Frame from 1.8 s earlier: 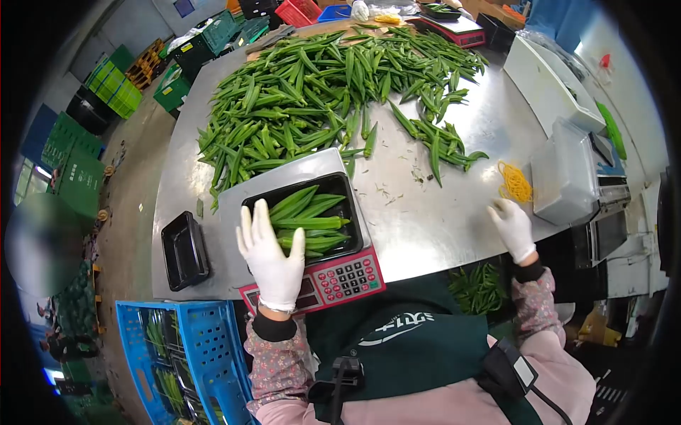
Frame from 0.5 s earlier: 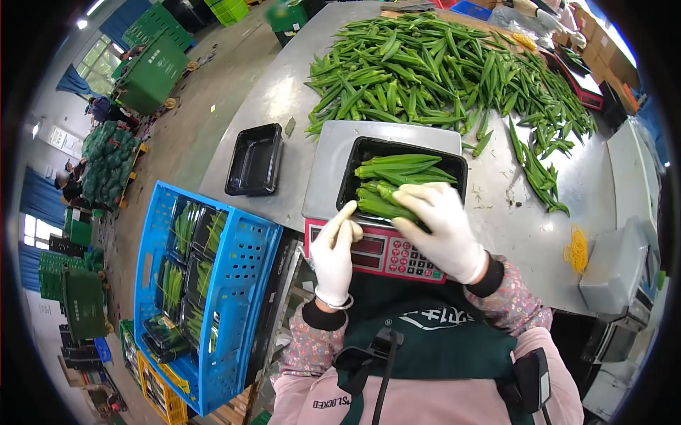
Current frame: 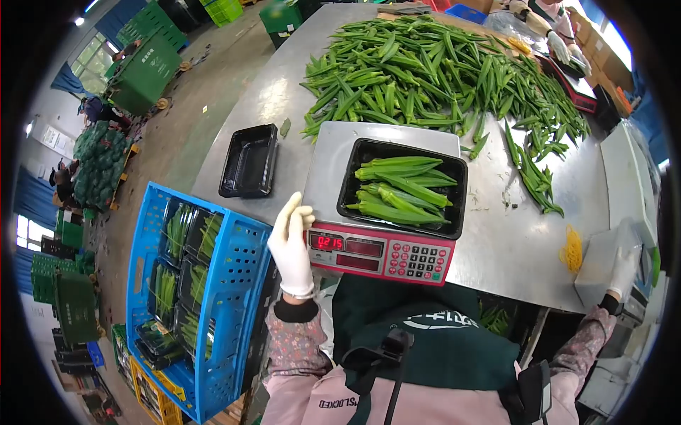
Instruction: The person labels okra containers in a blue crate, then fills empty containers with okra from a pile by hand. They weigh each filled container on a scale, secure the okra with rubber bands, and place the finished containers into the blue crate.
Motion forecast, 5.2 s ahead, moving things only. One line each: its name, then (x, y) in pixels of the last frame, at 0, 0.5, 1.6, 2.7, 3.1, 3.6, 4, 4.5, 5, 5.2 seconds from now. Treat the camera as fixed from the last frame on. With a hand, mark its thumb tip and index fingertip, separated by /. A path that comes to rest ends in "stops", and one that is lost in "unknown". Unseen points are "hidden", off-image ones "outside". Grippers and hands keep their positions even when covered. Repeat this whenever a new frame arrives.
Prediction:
black tray of okra: (403, 188) (403, 188) (403, 188) (411, 186) (411, 184) (410, 188) (407, 194) (401, 197) (396, 208) (415, 217)
clear plastic lid: (609, 260) (624, 255) (627, 220) (412, 185) (412, 183) (412, 187) (411, 193) (406, 197) (414, 207) (434, 220)
left hand: (295, 211)/(299, 195) (344, 215)/(347, 200) (311, 244)/(305, 222) (362, 201)/(351, 176) (356, 185)/(349, 166) (355, 196)/(348, 175) (357, 200)/(348, 179) (397, 178)/(387, 169) (398, 216)/(401, 197) (416, 231)/(419, 214)
right hand: (620, 249)/(626, 251) (622, 251)/(618, 256) (625, 241)/(626, 233) (453, 153)/(457, 143) (446, 152)/(446, 134) (446, 157)/(446, 134) (468, 200)/(473, 167) (466, 193)/(464, 162) (475, 234)/(490, 194) (473, 242)/(487, 197)

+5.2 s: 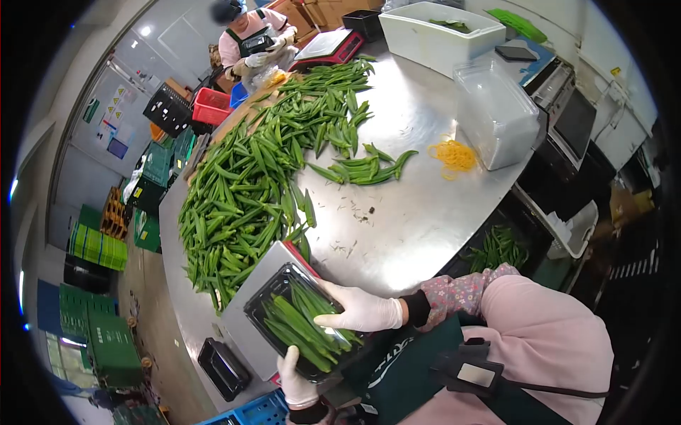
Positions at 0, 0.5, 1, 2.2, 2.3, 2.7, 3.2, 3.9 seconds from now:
black tray of okra: (303, 324) (318, 326) (324, 322) (341, 282) (318, 278) (349, 197) (366, 197) (365, 221)
clear plastic lid: (303, 323) (319, 324) (324, 319) (335, 289) (307, 288) (335, 203) (354, 200) (351, 225)
left hand: (292, 348)/(294, 329) (304, 351)/(313, 335) (311, 346)/(320, 332) (308, 327)/(320, 312) (292, 315)/(306, 301) (320, 221)/(338, 204) (344, 217)/(357, 203) (340, 244)/(355, 225)
right hand: (317, 324)/(309, 275) (425, 167)/(428, 162) (453, 146)/(456, 146) (349, 243)/(336, 245) (333, 238)/(327, 245) (378, 194)/(363, 196) (442, 155)/(441, 154) (448, 148)/(444, 145)

